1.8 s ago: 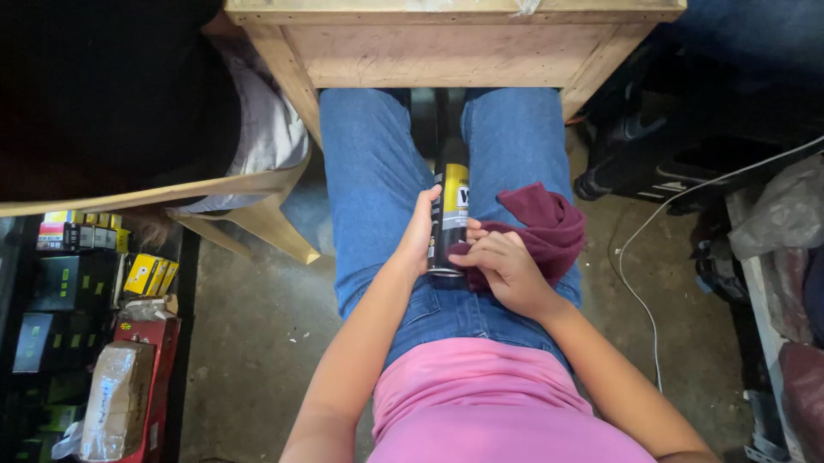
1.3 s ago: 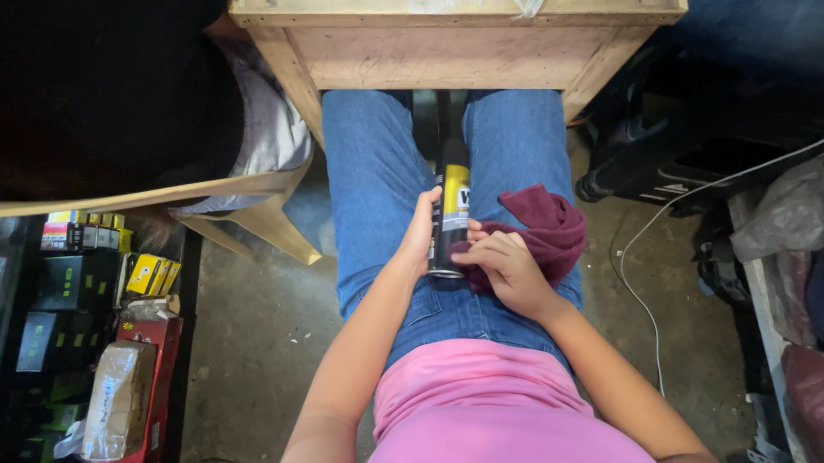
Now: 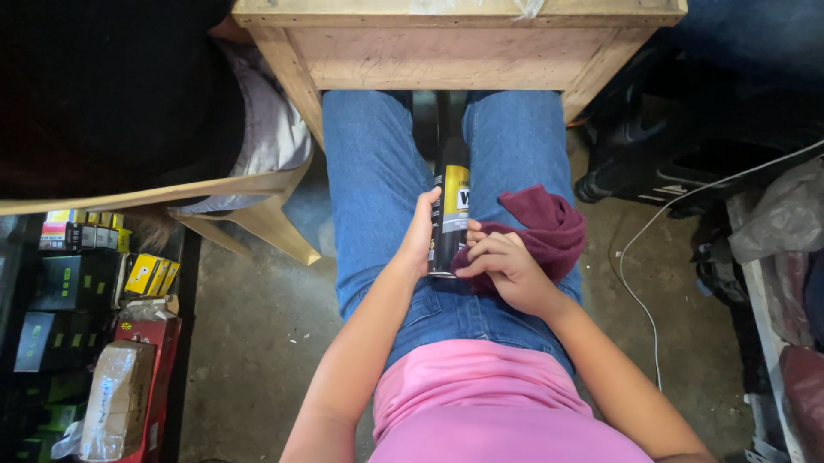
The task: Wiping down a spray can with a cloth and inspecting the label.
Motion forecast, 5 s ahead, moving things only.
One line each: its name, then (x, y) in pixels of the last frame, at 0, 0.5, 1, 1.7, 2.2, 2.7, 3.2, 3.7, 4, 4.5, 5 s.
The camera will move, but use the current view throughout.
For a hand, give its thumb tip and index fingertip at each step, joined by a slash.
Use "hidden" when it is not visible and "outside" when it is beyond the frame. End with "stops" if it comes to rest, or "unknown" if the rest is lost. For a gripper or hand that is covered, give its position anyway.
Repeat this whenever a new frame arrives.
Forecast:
left hand: (434, 183)/(475, 221) (430, 184)/(470, 214) (426, 182)/(469, 213) (426, 179)/(468, 208) (424, 176)/(467, 207) (425, 176)/(466, 208) (427, 177)/(471, 211) (426, 176)/(465, 206) (425, 176)/(465, 204) (427, 176)/(466, 208) (426, 174)/(471, 212)
right hand: (475, 260)/(459, 274) (467, 270)/(456, 250) (458, 264)/(457, 262) (461, 262)/(457, 257) (461, 259)/(460, 248) (463, 262)/(466, 253) (466, 259)/(464, 257) (460, 254)/(464, 224) (462, 256)/(463, 231) (466, 257)/(467, 258) (461, 258)/(453, 238)

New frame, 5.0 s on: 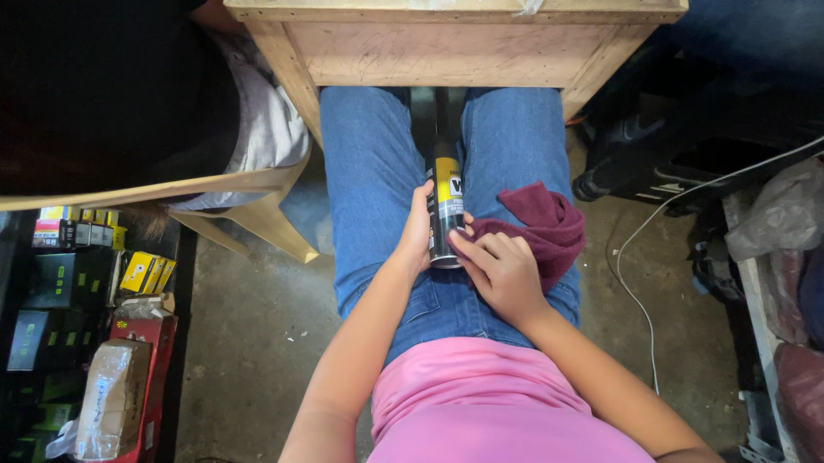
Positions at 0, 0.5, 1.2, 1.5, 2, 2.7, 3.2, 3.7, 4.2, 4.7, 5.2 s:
black and yellow spray can: (445, 203) (446, 203) (447, 202) (446, 206) (442, 208) (438, 201) (455, 211) (456, 200) (459, 208) (476, 206) (447, 227)
maroon cloth: (541, 233) (541, 233) (542, 232) (540, 234) (536, 239) (524, 235) (542, 241) (527, 216) (528, 233) (539, 258) (538, 251)
left hand: (424, 173)/(469, 211) (426, 174)/(471, 213) (428, 177)/(469, 216) (426, 173)/(469, 212) (424, 186)/(457, 204) (418, 184)/(467, 199) (441, 194)/(477, 201) (440, 180)/(474, 187) (444, 185)/(482, 195) (458, 193)/(498, 201) (431, 202)/(456, 220)
right hand: (459, 256)/(451, 237) (456, 263)/(454, 251) (454, 263)/(458, 258) (450, 268)/(446, 232) (480, 229)/(463, 205) (444, 308)/(448, 254) (462, 288)/(462, 230) (486, 292)/(468, 240) (468, 285)/(456, 233) (468, 355)/(462, 279) (431, 272)/(448, 216)

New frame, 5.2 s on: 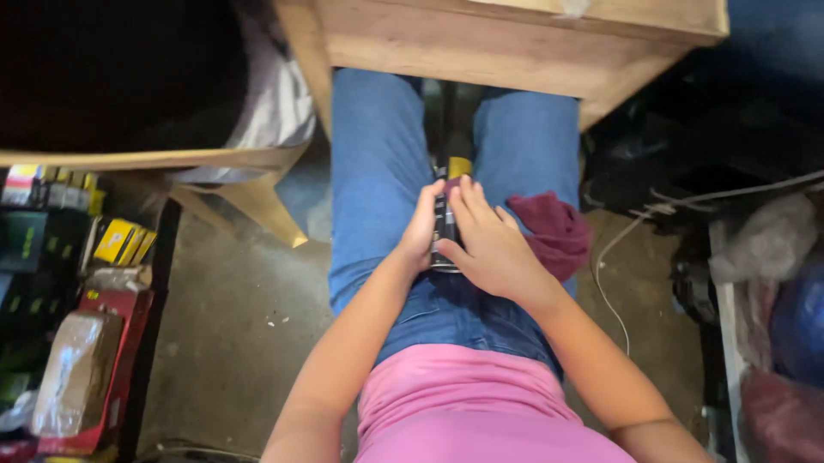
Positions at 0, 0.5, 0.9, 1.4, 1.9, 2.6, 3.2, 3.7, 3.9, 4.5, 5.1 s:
black and yellow spray can: (451, 203) (451, 198) (453, 200) (452, 198) (456, 198) (454, 198) (445, 195) (459, 204) (465, 209) stops
maroon cloth: (546, 235) (534, 243) (546, 238) (544, 234) (539, 246) (535, 217) (536, 245) (551, 239) (557, 226) (555, 235) (554, 238)
left hand: (438, 174)/(460, 197) (437, 173)/(475, 197) (439, 177)/(463, 196) (443, 172)/(473, 192) (439, 177)/(482, 199) (429, 177)/(464, 192) (414, 170)/(466, 165) (440, 172)/(468, 193) (443, 181)/(473, 195) (463, 196)/(475, 192) (462, 192)/(480, 194)
right hand: (434, 245)/(456, 190) (440, 334)/(447, 264) (445, 235)/(461, 184) (431, 267)/(440, 211) (462, 311)/(447, 270) (439, 205)/(440, 160) (477, 328)/(443, 288) (483, 291)/(459, 225) (491, 236)/(466, 173) (471, 200)/(502, 138) (478, 259)/(475, 209)

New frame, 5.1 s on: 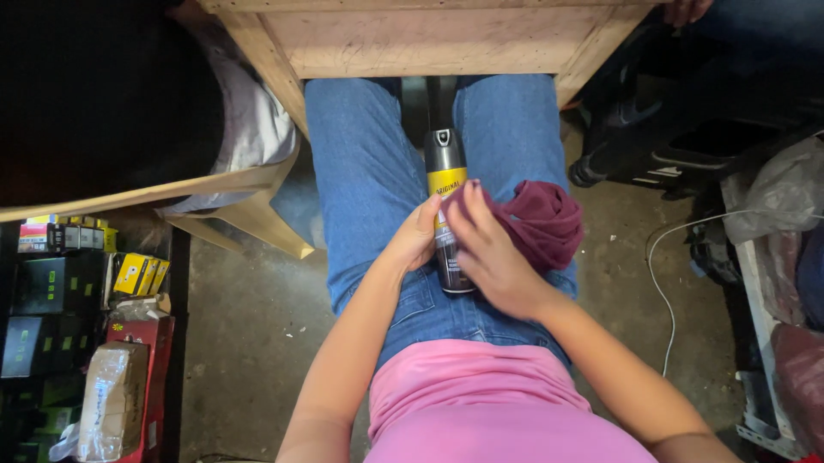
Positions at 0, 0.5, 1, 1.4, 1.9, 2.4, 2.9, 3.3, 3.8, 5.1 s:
left hand: (440, 191)/(460, 190) (422, 187)/(448, 192) (420, 178)/(460, 180) (427, 177)/(464, 181) (429, 180)/(461, 184) (422, 181)/(461, 175) (432, 182)/(458, 188) (439, 176)/(457, 182) (433, 183)/(459, 185) (437, 176)/(462, 179)
right hand: (459, 255)/(447, 206) (442, 251)/(431, 196) (475, 307)/(439, 254) (439, 263)/(423, 216) (468, 247)/(454, 206) (461, 263)/(437, 243) (449, 199)/(438, 160) (462, 298)/(443, 287) (448, 205)/(437, 166) (454, 243)/(449, 196)

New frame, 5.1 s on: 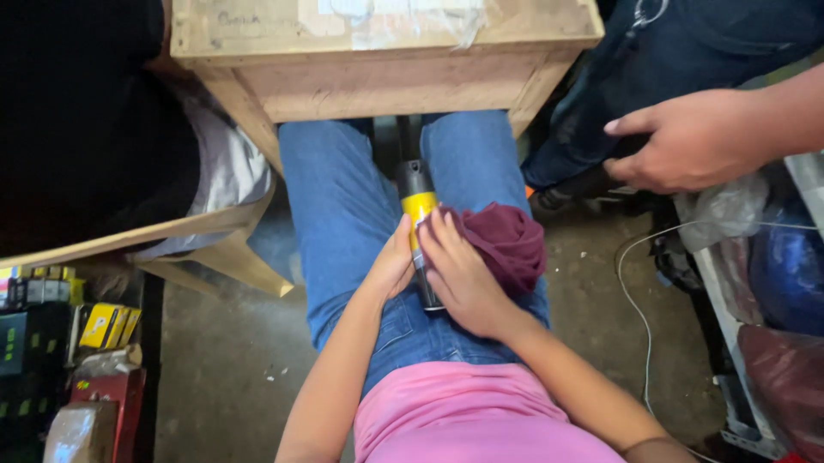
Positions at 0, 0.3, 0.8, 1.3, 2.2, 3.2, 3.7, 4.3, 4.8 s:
maroon cloth: (498, 246) (501, 251) (501, 251) (494, 250) (477, 250) (479, 265) (484, 260) (491, 255) (495, 262)
left hand: (409, 209)/(433, 209) (413, 204)/(438, 209) (412, 204)/(434, 207) (408, 204)/(429, 205) (407, 211)/(438, 211) (402, 219)/(422, 222) (381, 218)/(426, 220) (399, 221)/(430, 214) (402, 220)/(430, 217)
right hand: (429, 271)/(420, 227) (434, 287)/(420, 247) (438, 283)/(420, 246) (439, 282)/(421, 248) (439, 283)/(415, 246) (446, 338)/(418, 322) (425, 300)/(403, 271) (430, 274)/(411, 239) (445, 302)/(423, 273)

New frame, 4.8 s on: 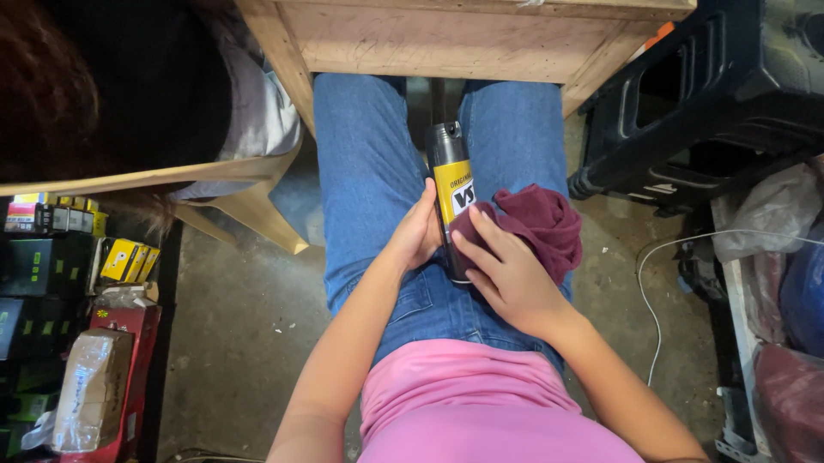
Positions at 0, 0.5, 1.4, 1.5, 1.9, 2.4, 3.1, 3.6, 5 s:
maroon cloth: (532, 234) (534, 242) (541, 233) (545, 232) (541, 237) (538, 241) (547, 242) (537, 240) (544, 227)
left hand: (435, 179)/(463, 181) (438, 181)/(461, 182) (440, 186)/(466, 183) (438, 187)/(470, 187) (439, 188)/(467, 191) (441, 182)/(476, 192) (445, 180)/(477, 192) (449, 190)/(461, 177) (420, 182)/(454, 194)
right hand: (471, 269)/(453, 235) (490, 308)/(475, 295) (458, 251)/(447, 214) (461, 230)/(450, 188) (473, 247)/(457, 211) (490, 300)/(475, 282) (474, 241)/(467, 204) (490, 290)/(480, 254) (452, 226)/(449, 177)

